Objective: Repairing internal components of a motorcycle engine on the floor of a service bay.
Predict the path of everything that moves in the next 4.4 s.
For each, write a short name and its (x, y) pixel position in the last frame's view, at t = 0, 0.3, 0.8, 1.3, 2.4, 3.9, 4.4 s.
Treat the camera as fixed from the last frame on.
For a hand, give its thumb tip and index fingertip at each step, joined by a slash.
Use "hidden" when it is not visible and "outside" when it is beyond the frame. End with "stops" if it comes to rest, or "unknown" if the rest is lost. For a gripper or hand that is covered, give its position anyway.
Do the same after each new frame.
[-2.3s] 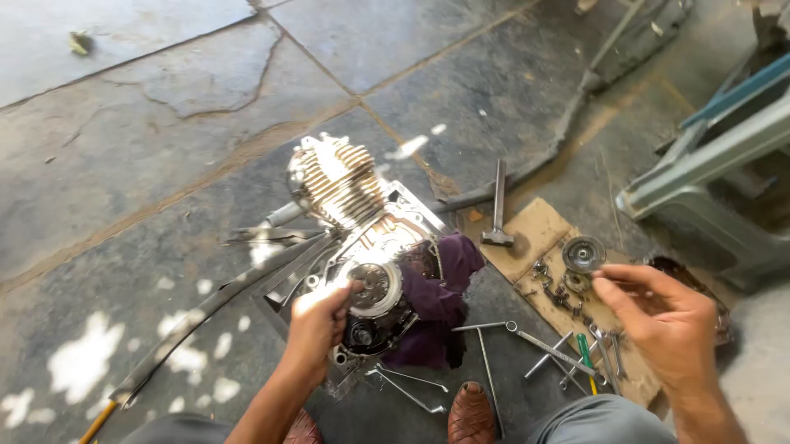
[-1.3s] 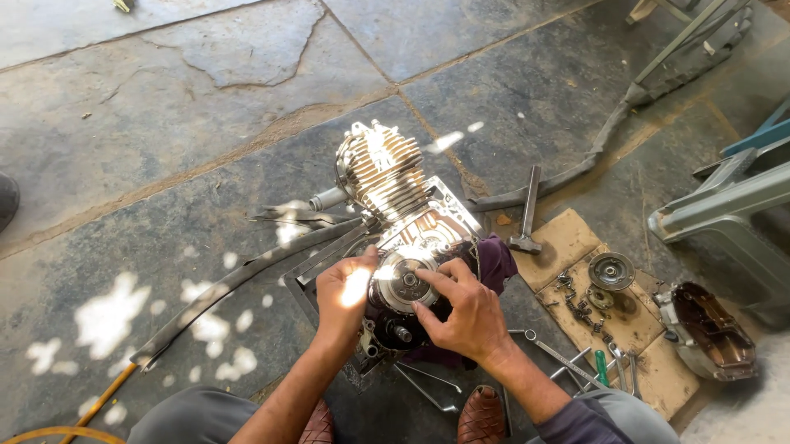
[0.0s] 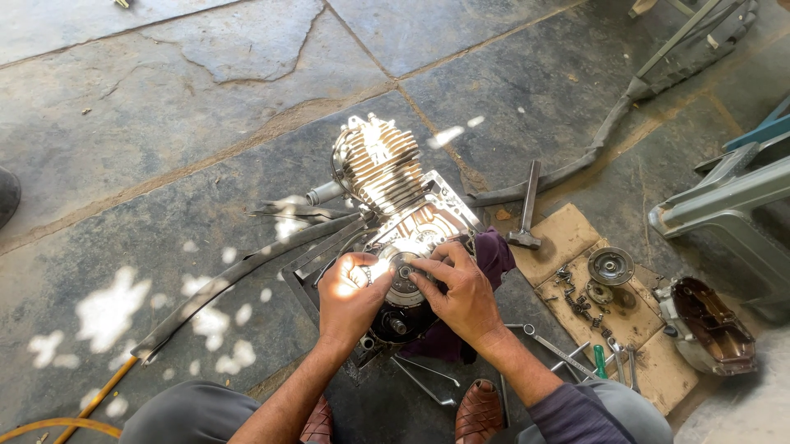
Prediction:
handful of small metal bolts: hidden hidden (361, 297) (370, 301) (339, 297) (340, 297) (362, 299)
left hand: (389, 273)/(377, 265) (389, 274)/(376, 265) (325, 244)/(378, 250) (330, 255)/(383, 258) (316, 253)/(350, 260) (318, 252)/(351, 259) (328, 255)/(374, 256)
right hand: (411, 280)/(412, 263) (411, 281)/(411, 262) (418, 292)/(422, 275) (400, 306)/(401, 296) (419, 300)/(414, 291) (411, 295)/(419, 286) (381, 319)/(379, 298)

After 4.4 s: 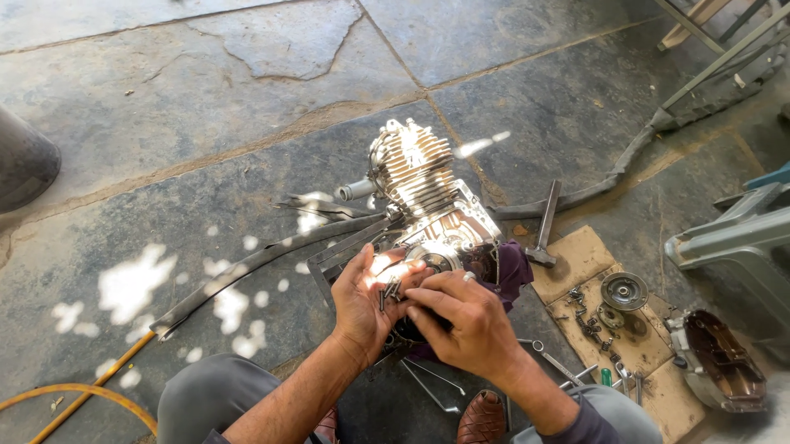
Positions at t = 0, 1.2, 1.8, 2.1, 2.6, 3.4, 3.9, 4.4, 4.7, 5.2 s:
handful of small metal bolts: (389, 292) (373, 295) (374, 295) (374, 295) (373, 296) (374, 295) (376, 295) (376, 294) (380, 296) (391, 296)
left hand: (362, 246)/(402, 253) (359, 250)/(388, 259) (361, 249)/(390, 258) (361, 249)/(390, 259) (360, 249)/(389, 260) (361, 249)/(390, 259) (362, 248)/(392, 260) (361, 249)/(392, 258) (359, 248)/(396, 253) (368, 257)/(411, 266)
right hand: (410, 311)/(410, 291) (454, 282)/(455, 276) (451, 284)/(451, 276) (457, 285)/(447, 280) (453, 285)/(450, 273) (437, 268)/(463, 281) (441, 276)/(464, 280) (445, 268)/(461, 279) (413, 290)/(430, 285) (412, 290)/(412, 288)

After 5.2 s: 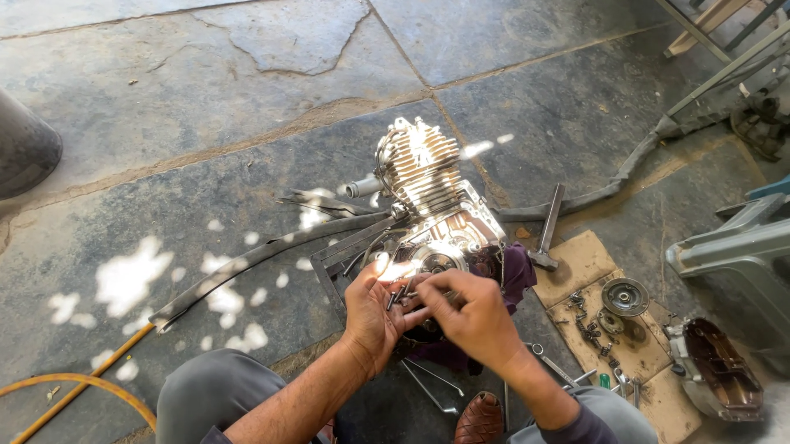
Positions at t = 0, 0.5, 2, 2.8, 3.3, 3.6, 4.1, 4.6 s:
left hand: (378, 256)/(419, 266) (401, 295)/(409, 272) (396, 282)/(409, 271) (402, 282)/(416, 280) (406, 289)/(414, 287) stops
right hand: (421, 291)/(420, 288) (465, 259)/(465, 258) (443, 277)/(450, 269) (466, 264)/(457, 262) (460, 264)/(453, 262) (459, 267)/(455, 258) (456, 277)/(451, 262) (450, 261)/(467, 269)

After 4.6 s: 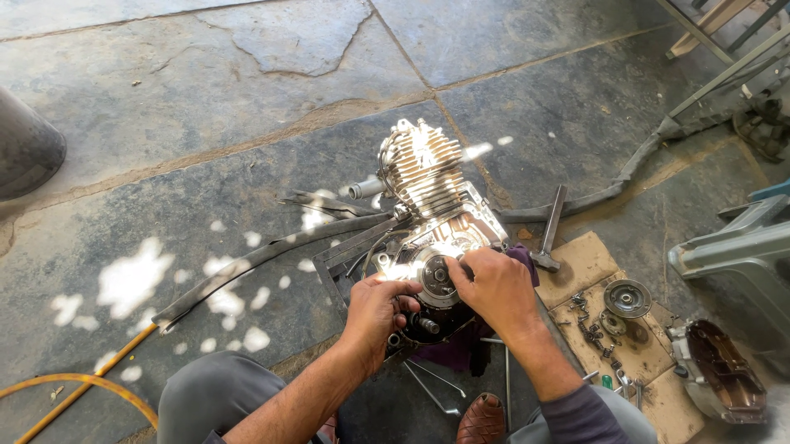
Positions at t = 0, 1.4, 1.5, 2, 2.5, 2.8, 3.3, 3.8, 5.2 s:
left hand: (408, 286)/(415, 285) (388, 277)/(409, 274) (390, 279)/(402, 261) (387, 279)/(400, 262) (384, 278)/(396, 261) (383, 277)/(395, 259) (385, 277)/(396, 261) (385, 275)/(398, 262) (384, 282)/(388, 262)
right hand: (449, 260)/(466, 269) (453, 262)/(454, 250) (457, 262)/(457, 248) (445, 270)/(444, 258) (436, 263)/(458, 270) (438, 268)/(448, 260) (434, 262)/(454, 271) (434, 271)/(448, 258) (500, 248)/(501, 241)

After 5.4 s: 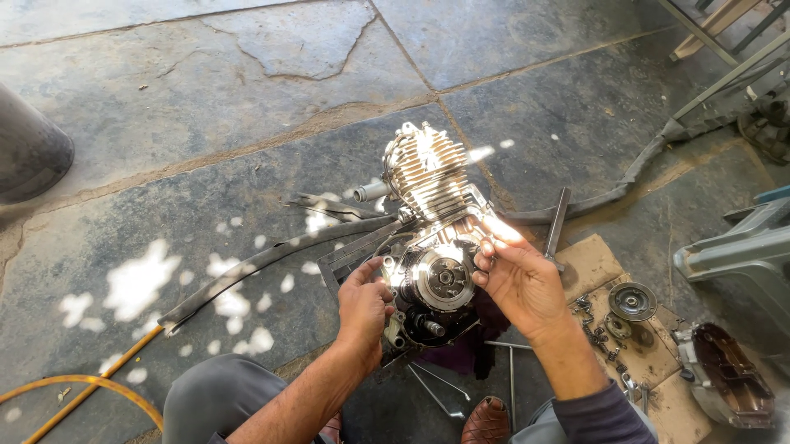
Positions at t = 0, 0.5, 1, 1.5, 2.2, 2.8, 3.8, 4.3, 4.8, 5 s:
left hand: (386, 295)/(381, 261) (388, 297)/(378, 262) (389, 294)/(382, 256) (395, 290)/(386, 261) (396, 290)/(388, 260) (404, 284)/(392, 261) (438, 293)/(443, 273) (441, 292)/(443, 268) (438, 294)/(425, 288) (435, 294)/(417, 311)
right hand: (503, 246)/(486, 227) (439, 279)/(444, 269) (437, 277)/(443, 270) (442, 281)/(442, 269) (428, 284)/(440, 264) (432, 278)/(447, 273) (454, 300)/(452, 289) (453, 298)/(452, 291) (447, 294)/(449, 286) (440, 288)/(453, 288)

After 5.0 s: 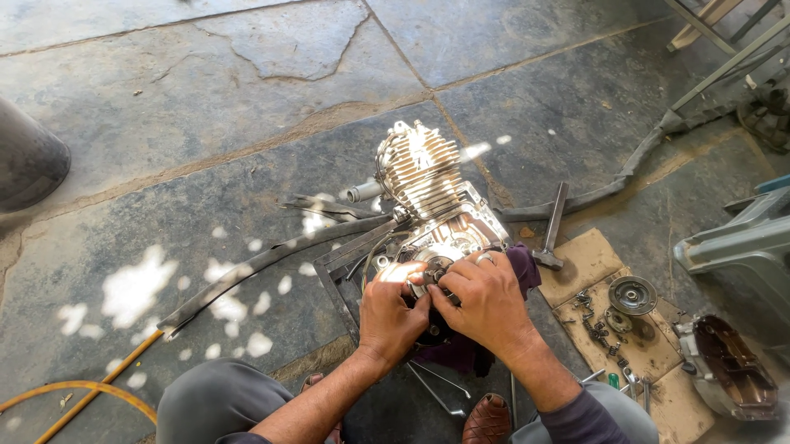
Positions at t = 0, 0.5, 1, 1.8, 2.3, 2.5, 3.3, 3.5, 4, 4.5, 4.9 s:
left hand: (428, 294)/(411, 311) (426, 293)/(415, 303) (415, 297)/(420, 257) (409, 296)/(416, 255) (412, 296)/(420, 262) (411, 297)/(418, 262) (422, 306)/(422, 265) (423, 309)/(422, 265) (423, 306)/(422, 265) (424, 311)/(428, 262) (424, 310)/(425, 267)
right hand: (432, 287)/(445, 287) (431, 287)/(443, 287) (445, 304)/(449, 279) (439, 306)/(443, 283) (441, 303)/(443, 279) (440, 302)/(444, 280) (441, 300)/(446, 283) (442, 300)/(448, 282) (439, 300)/(448, 266) stops

